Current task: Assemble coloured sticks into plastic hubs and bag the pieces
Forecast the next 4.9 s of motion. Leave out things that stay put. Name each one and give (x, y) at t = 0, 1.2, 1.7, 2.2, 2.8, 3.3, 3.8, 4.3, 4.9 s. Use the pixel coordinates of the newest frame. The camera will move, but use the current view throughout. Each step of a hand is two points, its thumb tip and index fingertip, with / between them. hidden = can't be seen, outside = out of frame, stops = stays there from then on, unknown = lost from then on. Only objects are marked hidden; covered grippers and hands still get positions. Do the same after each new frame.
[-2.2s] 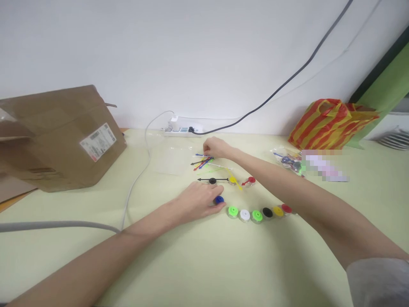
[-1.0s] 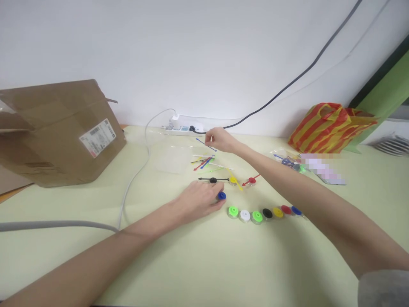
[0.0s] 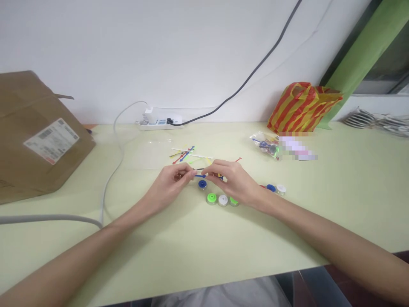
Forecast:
blue plastic hub: (203, 184) (203, 184) (202, 185) (201, 185) (171, 156) (178, 181) stops
blue arrow stick: (201, 176) (202, 182) (202, 183) (201, 183) (171, 154) (179, 180) (195, 178) stops
green plastic hub: (212, 198) (212, 198) (212, 198) (212, 198) (212, 198) (212, 198) (212, 198) (206, 196) (203, 191)
left hand: (198, 172)/(194, 181) (192, 182)/(200, 186) (193, 185)/(199, 189) (191, 184)/(198, 186) (158, 161)/(161, 159) (167, 180)/(169, 181) (171, 181)/(173, 177) (175, 184)/(188, 182) (185, 197)/(207, 192)
right hand: (208, 175)/(204, 178) (216, 181)/(205, 184) (214, 183)/(205, 185) (215, 184)/(205, 185) (231, 160)/(210, 156) (232, 163)/(215, 161) (241, 150)/(231, 149) (207, 200)/(215, 205) (204, 156)/(200, 158)

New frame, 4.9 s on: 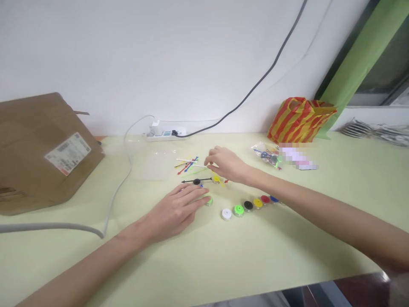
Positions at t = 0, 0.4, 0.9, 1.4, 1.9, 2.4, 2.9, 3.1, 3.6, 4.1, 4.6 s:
green arrow stick: hidden (189, 167) (203, 185) (208, 188) (211, 190) (210, 192) (211, 198) (210, 198) (210, 198) (210, 198) (210, 192)
left hand: (192, 207)/(214, 202) (188, 205)/(209, 197) (199, 185)/(201, 184) (200, 191)/(205, 190) (199, 194)/(207, 192) (199, 198)/(207, 198) (200, 199)/(209, 201) (201, 200)/(209, 201) (201, 200)/(209, 202) (200, 200)/(207, 202) (199, 194)/(205, 195)
right hand: (210, 167)/(206, 168) (192, 168)/(192, 171) (208, 189)/(208, 195) (218, 188)/(217, 189) (222, 191)/(213, 192) (222, 193)/(209, 195) (220, 197)/(209, 199) (220, 196)/(209, 199) (221, 196)/(210, 197) (223, 196)/(212, 198) (223, 189)/(215, 192)

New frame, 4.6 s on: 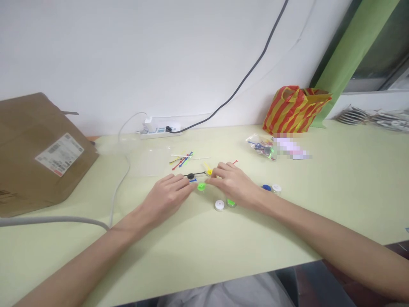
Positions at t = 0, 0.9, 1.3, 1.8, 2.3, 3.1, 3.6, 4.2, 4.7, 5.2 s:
white plastic hub: (219, 205) (215, 207) (207, 202) (211, 194) (211, 187) stops
green arrow stick: hidden hidden hidden hidden (188, 158) (185, 156) (185, 155) (195, 139) (213, 172) (209, 179)
left hand: (190, 187)/(196, 188) (196, 194)/(201, 193) (201, 203)/(205, 202) (206, 214)/(216, 211) (203, 210)/(219, 200) (194, 198)/(212, 188) (192, 198)/(213, 187) (188, 187)/(197, 179) (201, 190)/(205, 184) (195, 187)/(201, 185)
right hand: (214, 182)/(208, 185) (212, 208)/(213, 212) (210, 159)/(207, 164) (197, 154)/(195, 155) (192, 157)/(192, 157) (190, 155)/(189, 156) (191, 158)/(190, 158) (203, 142)/(199, 144) (221, 171)/(215, 173) (217, 176)/(211, 179)

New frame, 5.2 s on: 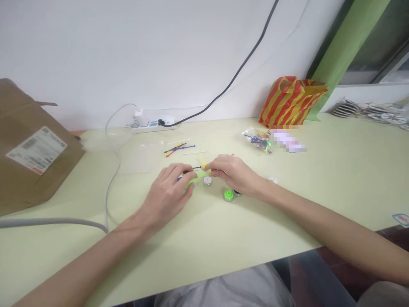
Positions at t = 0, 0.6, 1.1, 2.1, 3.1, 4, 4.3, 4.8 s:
left hand: (189, 183)/(196, 180) (192, 179)/(200, 178) (190, 180)/(204, 177) (191, 183)/(205, 185) (190, 180)/(198, 173) (183, 179)/(184, 182) (176, 175)/(181, 163) (182, 186)/(191, 170)
right hand: (213, 170)/(206, 174) (215, 171)/(210, 174) (217, 175)/(208, 177) (219, 177)/(209, 184) (227, 157)/(217, 160) (216, 173)/(210, 174) (232, 150)/(222, 152) (232, 156)/(219, 151)

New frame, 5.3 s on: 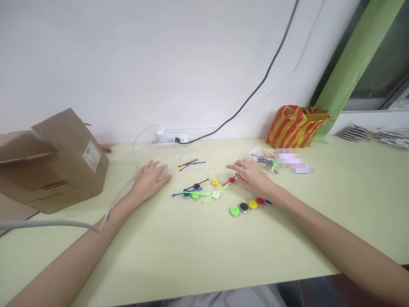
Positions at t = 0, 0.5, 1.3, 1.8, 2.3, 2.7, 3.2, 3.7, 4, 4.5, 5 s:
clear plastic bag: (158, 165) (157, 166) (200, 182) (189, 183) (187, 186) (198, 194) (192, 179) (188, 179) (183, 180) (177, 171) (184, 176)
red hub with arrow stick: (231, 180) (231, 180) (231, 180) (231, 180) (231, 180) (231, 180) (232, 179) (220, 166) (194, 171) (171, 177) (176, 189)
left hand: (169, 174)/(168, 166) (155, 167)/(160, 165) (188, 183)/(195, 182) (190, 186)/(212, 174) (206, 205)/(230, 196) (195, 198)/(209, 175) (188, 186)/(189, 160) (187, 187)/(190, 162) (189, 188)/(187, 160) (187, 181)/(175, 153) (188, 185)/(182, 156)
right hand: (239, 174)/(228, 169) (239, 170)/(229, 165) (224, 187)/(217, 190) (212, 212)/(199, 197) (208, 231)/(198, 207) (214, 236)/(198, 207) (241, 175)/(240, 178) (235, 164)/(232, 168) (212, 167)/(206, 174) (202, 154)/(201, 157) (231, 186)/(230, 191)

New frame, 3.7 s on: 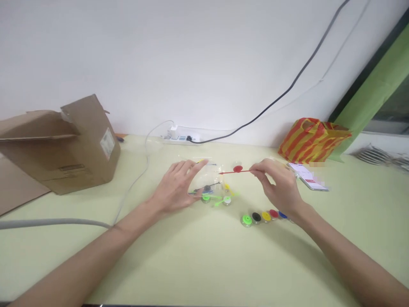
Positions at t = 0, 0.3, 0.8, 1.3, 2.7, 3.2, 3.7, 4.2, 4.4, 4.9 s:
clear plastic bag: (204, 179) (202, 179) (196, 170) (200, 175) stops
red hub with arrow stick: (238, 170) (213, 171) (187, 174) (190, 187) hidden hidden hidden hidden hidden hidden
yellow hub with arrow stick: (227, 187) (227, 187) (227, 187) (227, 187) (227, 187) (230, 187) (242, 179) (246, 188) (246, 188) (231, 182)
left hand: (200, 187)/(207, 161) (203, 188)/(205, 159) (203, 180)/(194, 151) (202, 185)/(201, 155) (200, 179)/(192, 149) (201, 182)/(198, 152) stops
right hand: (256, 170)/(252, 174) (234, 170)/(226, 176) (225, 155)/(223, 158) (245, 192)/(244, 197) (230, 175)/(221, 174) (235, 178)/(228, 182) (243, 167)/(238, 174) (253, 180)/(244, 177) (253, 180)/(250, 181) (243, 181)/(240, 175)

